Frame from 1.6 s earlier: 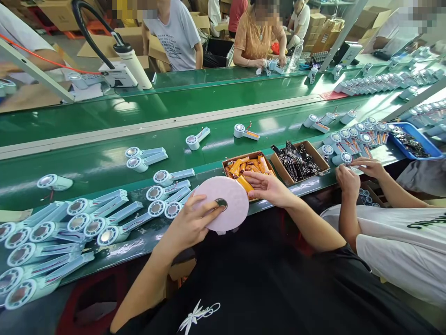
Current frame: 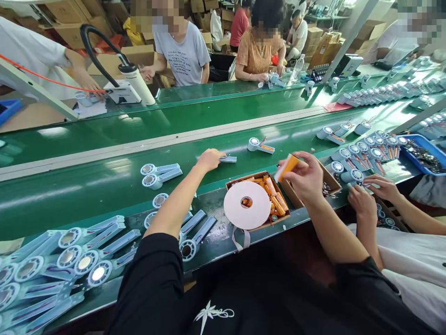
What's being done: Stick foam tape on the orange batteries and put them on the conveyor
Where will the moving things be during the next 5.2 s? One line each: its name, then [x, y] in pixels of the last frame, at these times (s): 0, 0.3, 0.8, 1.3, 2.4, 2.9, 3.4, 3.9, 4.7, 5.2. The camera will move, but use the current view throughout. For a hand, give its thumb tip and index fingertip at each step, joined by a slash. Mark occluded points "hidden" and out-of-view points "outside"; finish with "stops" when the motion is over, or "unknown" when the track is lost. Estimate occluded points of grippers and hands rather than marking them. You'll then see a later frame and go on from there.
white foam tape roll: [247, 204] [247, 204] [247, 204] [247, 204] [219, 201] [230, 206] [228, 207] [236, 212] [230, 212] [238, 214]
orange battery: [288, 167] [239, 152] [235, 157] hidden [288, 151] stops
orange battery: hidden hidden hidden hidden hidden [286, 192] [282, 195] [299, 214] [272, 222] [290, 211]
light blue fan housing: [223, 158] [228, 160] [231, 158] [234, 156] [282, 178] stops
left hand: [218, 162]/[225, 158] [224, 162]/[227, 163] [228, 152]/[229, 154] [232, 148]/[232, 150] [224, 223]/[224, 211] [225, 228]/[233, 216] [222, 230]/[233, 214] [227, 233]/[242, 220] [222, 233]/[239, 221] [251, 239]/[248, 221]
right hand: [279, 174]/[290, 156] [235, 156]/[238, 149] [234, 161]/[232, 156] [236, 163]/[232, 158] [254, 260]/[251, 258] [284, 192]/[281, 183] [281, 209]/[286, 197] [287, 215]/[297, 201] [270, 226]/[271, 204] [286, 209]/[290, 197]

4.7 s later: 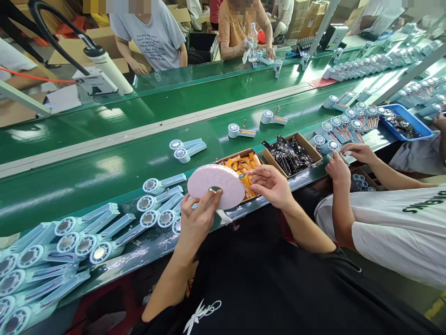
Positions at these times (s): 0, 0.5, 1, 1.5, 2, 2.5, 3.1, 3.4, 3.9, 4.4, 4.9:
white foam tape roll: [216, 187] [224, 187] [236, 185] [237, 184] [237, 184] [237, 184] [237, 184] [237, 184] [222, 179] [197, 175] [206, 180]
orange battery: [247, 183] [264, 173] [288, 154] [235, 129] [213, 141] hidden hidden hidden [260, 131] stops
light blue fan housing: [189, 152] [189, 152] [189, 152] [206, 150] [209, 147] [210, 146] [234, 132] [236, 132] [255, 128] stops
light blue fan housing: [184, 144] [184, 144] [184, 144] [184, 144] [184, 144] [184, 144] [201, 129] [204, 173] hidden hidden hidden
left hand: [209, 205]/[222, 191] [236, 207]/[231, 191] [229, 169]/[228, 162] [206, 157]/[208, 158] [208, 146]/[209, 148] [210, 144]/[213, 146] [201, 149]/[199, 140] [208, 189]/[203, 180] [222, 199]/[226, 180] [210, 197]/[196, 179] [218, 199]/[207, 184]
right hand: [248, 190]/[250, 173] [262, 173]/[268, 165] [283, 155]/[298, 140] [232, 139]/[231, 126] [215, 150]/[211, 142] [215, 153]/[214, 149] [239, 140]/[238, 139] [239, 138]/[240, 139] [257, 174]/[251, 165] [247, 180]/[243, 173] [262, 160]/[260, 156]

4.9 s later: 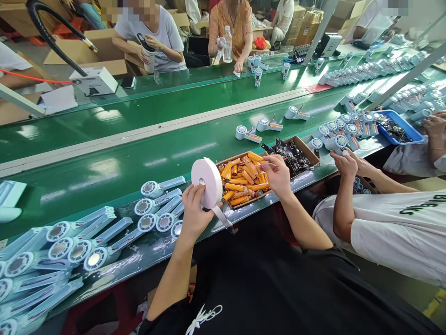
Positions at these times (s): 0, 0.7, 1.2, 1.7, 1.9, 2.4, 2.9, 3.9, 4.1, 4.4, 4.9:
white foam tape roll: [207, 182] [217, 187] [219, 185] [231, 195] [240, 184] [240, 193] [241, 186] stops
orange battery: [256, 158] [250, 168] [248, 178] [268, 170] [283, 156] [274, 171] [290, 163] [224, 143] [223, 147] [224, 150] [228, 148]
light blue fan housing: hidden hidden hidden [204, 183] [204, 183] [204, 183] [204, 183] [219, 153] stops
left hand: [219, 202]/[207, 187] [213, 206]/[220, 190] [210, 203]/[224, 191] [238, 211]/[235, 197] [242, 206]/[241, 189] [243, 216]/[249, 202] [223, 185]/[221, 175] [216, 152]/[217, 150] [216, 148]/[217, 147] [219, 146]/[219, 146] [221, 145]/[223, 145]
right hand: [263, 163]/[261, 159] [257, 175]/[254, 166] [249, 185]/[244, 171] [263, 173]/[270, 160] [279, 158]/[293, 143] [266, 173]/[281, 159] [284, 167]/[291, 151] [224, 146]/[220, 140] [224, 149]/[221, 144] [227, 153]/[223, 147] [224, 159]/[226, 153]

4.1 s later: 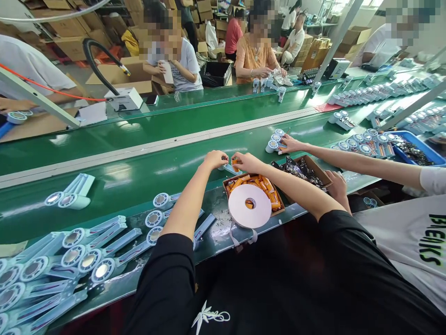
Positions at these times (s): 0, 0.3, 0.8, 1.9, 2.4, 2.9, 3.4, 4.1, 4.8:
white foam tape roll: [249, 206] [249, 206] [249, 206] [250, 204] [251, 201] [205, 201] [211, 204] [219, 209] [232, 222]
orange battery: [236, 165] [236, 167] [240, 166] [247, 162] [248, 158] [262, 171] stops
orange battery: hidden hidden hidden hidden hidden hidden hidden [243, 195] [260, 192]
light blue fan housing: [229, 167] [230, 167] [231, 166] [240, 153] [239, 152] [255, 167] stops
left hand: [228, 163]/[228, 162] [230, 161]/[230, 161] [232, 161]/[234, 160] [249, 235]/[256, 207] [248, 229]/[255, 205] [205, 221]/[205, 207] unknown
right hand: [235, 165]/[232, 159] [237, 169]/[234, 162] [234, 174]/[236, 168] [238, 158]/[242, 156] [240, 156]/[240, 153] [235, 239]/[236, 239] [242, 186]/[231, 181] [241, 208]/[237, 191] [260, 192]/[262, 181]

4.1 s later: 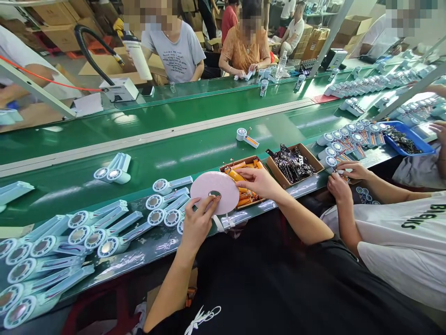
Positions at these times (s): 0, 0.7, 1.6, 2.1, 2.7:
white foam tape roll: [215, 193] [227, 203] [241, 191] [241, 193] [245, 183]
orange battery: [236, 176] [252, 173] [293, 141] [270, 164] [302, 167]
left hand: [205, 210]/[218, 197] [232, 221]/[233, 203] [236, 214]/[246, 196] [239, 217]/[250, 202] [183, 184]/[183, 181]
right hand: [235, 187]/[231, 174] [252, 172]/[254, 164] [290, 147]/[303, 134] [266, 167]/[278, 155] [299, 174]/[312, 162]

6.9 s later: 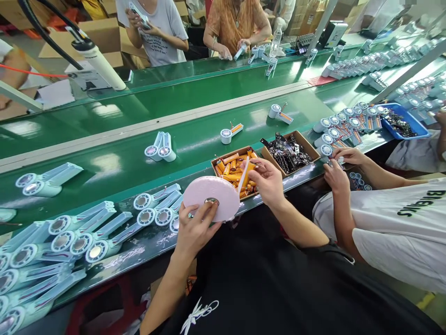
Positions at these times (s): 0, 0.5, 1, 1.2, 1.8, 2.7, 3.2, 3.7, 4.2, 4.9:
white foam tape roll: [210, 199] [234, 192] [233, 180] [233, 180] [233, 180] [232, 179] [199, 178] [203, 184] [204, 188] [215, 194]
orange battery: [248, 171] [325, 125] [278, 147] [250, 125] [196, 138] [209, 140] stops
light blue fan housing: [167, 149] [167, 149] [179, 143] [184, 146] [188, 144] [200, 140] stops
left hand: [217, 218]/[220, 203] [238, 220]/[242, 197] [184, 151]/[183, 148] [183, 156]/[188, 151] [193, 147]/[194, 147] [228, 198]/[236, 178] [208, 196]/[204, 179] [204, 203]/[205, 188] [199, 209]/[209, 190] [227, 210]/[222, 193]
right hand: [245, 176]/[245, 164] [317, 129]/[332, 117] [276, 154]/[286, 139] [252, 141]/[258, 124] [198, 144]/[196, 139] [244, 141]/[240, 140] [232, 226]/[232, 228] [233, 159]/[232, 159] [238, 174]/[233, 163] [247, 166]/[242, 162]

